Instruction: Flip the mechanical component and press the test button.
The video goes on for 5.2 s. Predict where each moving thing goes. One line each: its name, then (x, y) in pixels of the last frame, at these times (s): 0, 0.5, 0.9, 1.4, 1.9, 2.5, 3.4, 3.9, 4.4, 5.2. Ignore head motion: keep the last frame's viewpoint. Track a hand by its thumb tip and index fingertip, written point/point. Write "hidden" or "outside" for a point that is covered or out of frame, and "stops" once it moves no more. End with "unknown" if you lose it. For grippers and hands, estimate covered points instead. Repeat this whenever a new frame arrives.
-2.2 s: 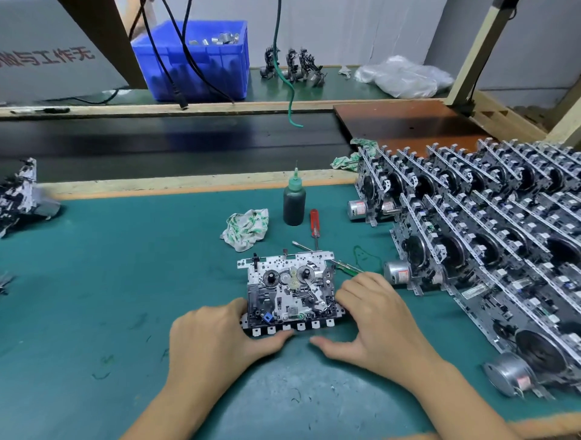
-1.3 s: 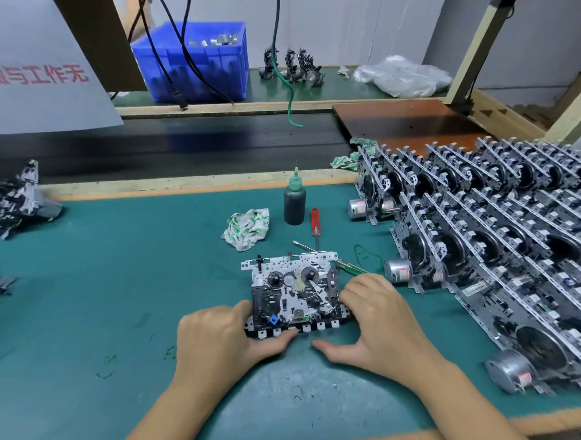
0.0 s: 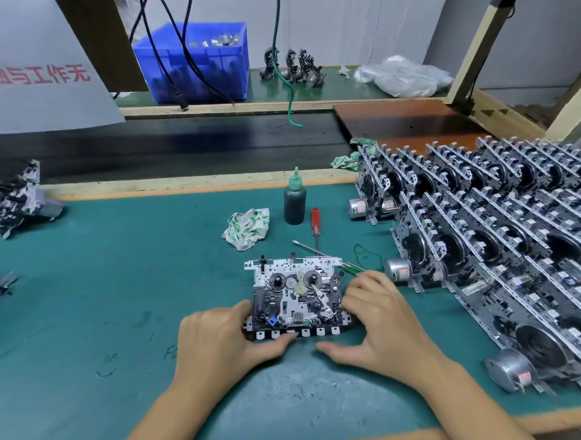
cassette mechanism with silver motor: (297, 297) (301, 299) (299, 299) (291, 281) (302, 279) (305, 279) stops
left hand: (292, 335)/(240, 342) (303, 363)/(255, 348) (293, 354)/(253, 344) (249, 241)/(234, 311) (305, 255)/(305, 246) (302, 257)/(314, 251) (306, 253)/(318, 250) stops
right hand: (313, 333)/(350, 321) (310, 332)/(356, 324) (316, 331)/(354, 324) (315, 241)/(340, 304) (305, 287)/(309, 259) (300, 284)/(305, 262) (327, 301)/(343, 290) (306, 289)/(310, 264) (306, 285)/(306, 259) (324, 298)/(333, 286)

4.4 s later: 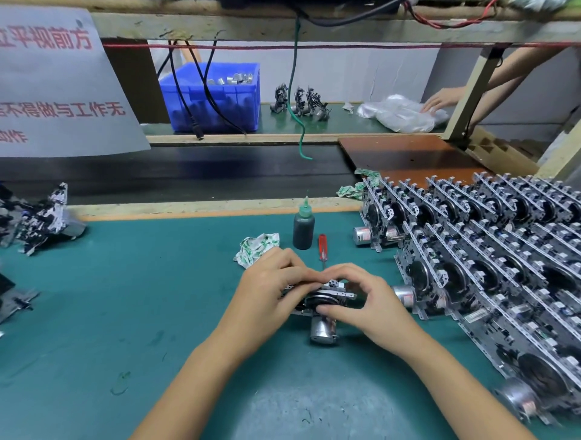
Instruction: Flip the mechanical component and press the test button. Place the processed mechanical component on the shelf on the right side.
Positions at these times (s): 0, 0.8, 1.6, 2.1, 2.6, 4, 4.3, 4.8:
cassette mechanism with silver motor: (316, 301) (318, 301) (323, 292) (366, 207) (349, 221) (343, 216) stops
cassette mechanism with silver motor: (11, 298) (11, 298) (11, 298) hidden hidden outside outside (141, 290)
left hand: (316, 281)/(326, 275) (318, 277)/(329, 273) (314, 257)/(314, 254) (361, 153)/(360, 156) (340, 180)/(341, 185) outside outside (127, 325)/(132, 295)
right hand: (315, 309)/(315, 283) (333, 321)/(341, 311) (307, 264)/(335, 268) (360, 165)/(375, 184) (347, 191)/(361, 202) outside outside (197, 290)/(189, 279)

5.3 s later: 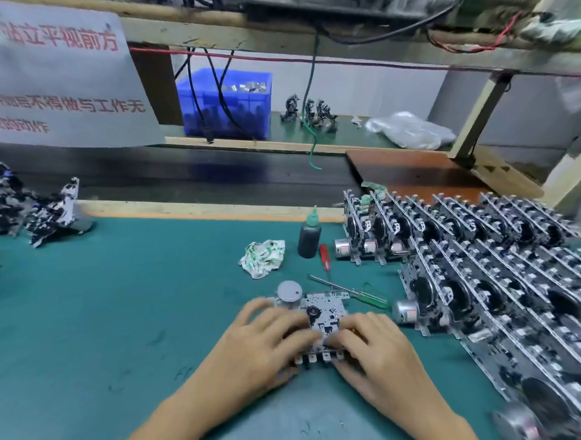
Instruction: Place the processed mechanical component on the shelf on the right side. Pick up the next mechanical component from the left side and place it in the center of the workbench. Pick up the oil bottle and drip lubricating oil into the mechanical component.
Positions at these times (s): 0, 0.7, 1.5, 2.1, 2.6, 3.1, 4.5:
cassette mechanism with silver motor: (313, 322) (313, 319) (315, 325) (307, 328) (304, 328) (294, 332) (297, 327)
oil bottle with green nozzle: (310, 238) (310, 238) (310, 238) (310, 237) (338, 242) (348, 330) (372, 335)
left hand: (308, 353)/(314, 323) (303, 382)/(288, 275) (309, 391)/(298, 283) (309, 388)/(294, 283) (308, 386)/(292, 284) stops
right hand: (332, 356)/(333, 343) (347, 330)/(343, 317) (344, 333)/(342, 313) (299, 245)/(314, 219) (334, 230)/(339, 216) (322, 329)/(354, 302) (376, 311)/(374, 308)

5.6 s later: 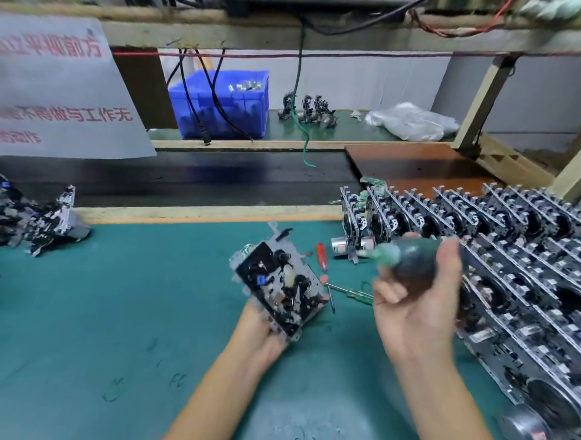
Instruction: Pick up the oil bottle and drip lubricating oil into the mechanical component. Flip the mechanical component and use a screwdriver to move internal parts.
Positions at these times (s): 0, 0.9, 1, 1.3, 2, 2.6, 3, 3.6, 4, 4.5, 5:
cassette mechanism with silver motor: (281, 282) (275, 303) (274, 303) (274, 302) (280, 313) (287, 331) (289, 334) (285, 332) (260, 302) (265, 308) (268, 310)
oil bottle with green nozzle: (413, 257) (339, 292) (340, 292) (342, 292) (364, 257) (301, 234) (295, 239) stops
green-handled screwdriver: (354, 293) (354, 293) (354, 293) (354, 293) (354, 293) (354, 293) (354, 293) (354, 293) (354, 293) (336, 283) (330, 341)
left hand: (295, 268)/(310, 266) (278, 313)/(256, 331) (306, 305)/(281, 326) (283, 326)/(251, 341) (257, 278)/(263, 273) (280, 314)/(273, 297) (280, 314)/(276, 300) (221, 268)/(291, 300) (230, 251)/(301, 269) (231, 261)/(294, 282) (244, 262)/(297, 287)
right hand: (446, 237)/(412, 245) (326, 267)/(331, 284) (330, 265)/(331, 285) (334, 271)/(330, 288) (361, 262)/(369, 253) (291, 237)/(302, 220) (277, 275)/(293, 243) (294, 402)/(268, 322) (274, 314)/(287, 336) (332, 278)/(338, 278) (295, 309)/(301, 340)

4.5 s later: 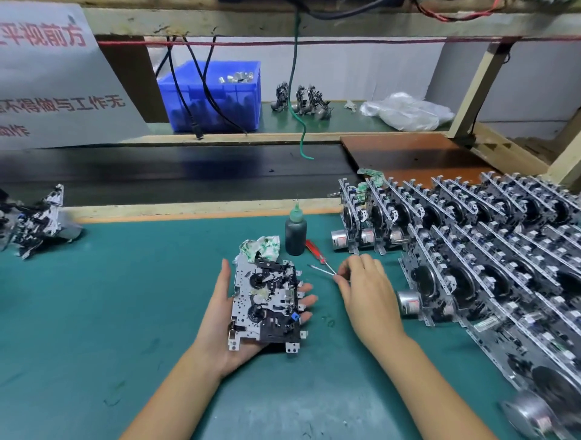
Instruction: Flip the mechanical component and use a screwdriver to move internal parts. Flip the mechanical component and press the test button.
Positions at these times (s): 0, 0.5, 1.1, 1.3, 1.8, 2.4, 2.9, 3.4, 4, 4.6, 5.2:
cassette mechanism with silver motor: (267, 304) (270, 306) (273, 308) (273, 307) (274, 309) (277, 310) (276, 305) (273, 303) (290, 339) (305, 334) (308, 328)
green-handled screwdriver: (338, 276) (333, 334) (335, 339) (335, 336) (341, 341) (350, 345) (351, 339) (349, 323) (366, 318) stops
left hand: (231, 257)/(296, 276) (244, 258)/(298, 281) (250, 259)/(301, 283) (249, 260)/(300, 285) (255, 263)/(299, 287) (253, 259)/(302, 285) (235, 256)/(301, 284) (222, 255)/(297, 281) (254, 259)/(306, 326) (291, 367)/(242, 368) (305, 368)/(249, 379)
right hand: (334, 272)/(339, 272) (298, 305)/(305, 335) (297, 311)/(315, 343) (297, 309)/(318, 346) (296, 310)/(335, 340) (295, 312)/(337, 342) (313, 294)/(330, 325) (322, 283)/(315, 310) (328, 358)/(338, 322) (329, 369)/(361, 350) (327, 378)/(358, 348)

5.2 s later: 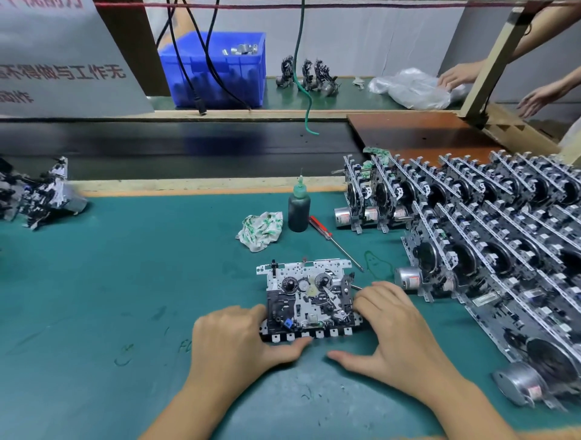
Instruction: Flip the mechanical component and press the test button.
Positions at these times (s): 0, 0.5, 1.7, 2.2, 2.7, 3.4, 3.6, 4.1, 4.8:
cassette mechanism with silver motor: (309, 299) (314, 297) (314, 304) (311, 302) (312, 303) (320, 308) (320, 310) (307, 314) (313, 322)
left hand: (305, 337)/(252, 345) (292, 337)/(251, 339) (314, 356)/(259, 346) (307, 353)/(252, 343) (309, 357)/(250, 344) (318, 381)/(266, 356) (320, 368)/(264, 358) (271, 269)/(247, 338) (319, 305)/(323, 293)
right hand: (326, 346)/(357, 320) (332, 330)/(360, 318) (330, 335)/(361, 320) (330, 333)/(358, 323) (334, 333)/(360, 322) (332, 338)/(364, 323) (337, 329)/(368, 322) (342, 286)/(366, 342) (313, 335)/(316, 304)

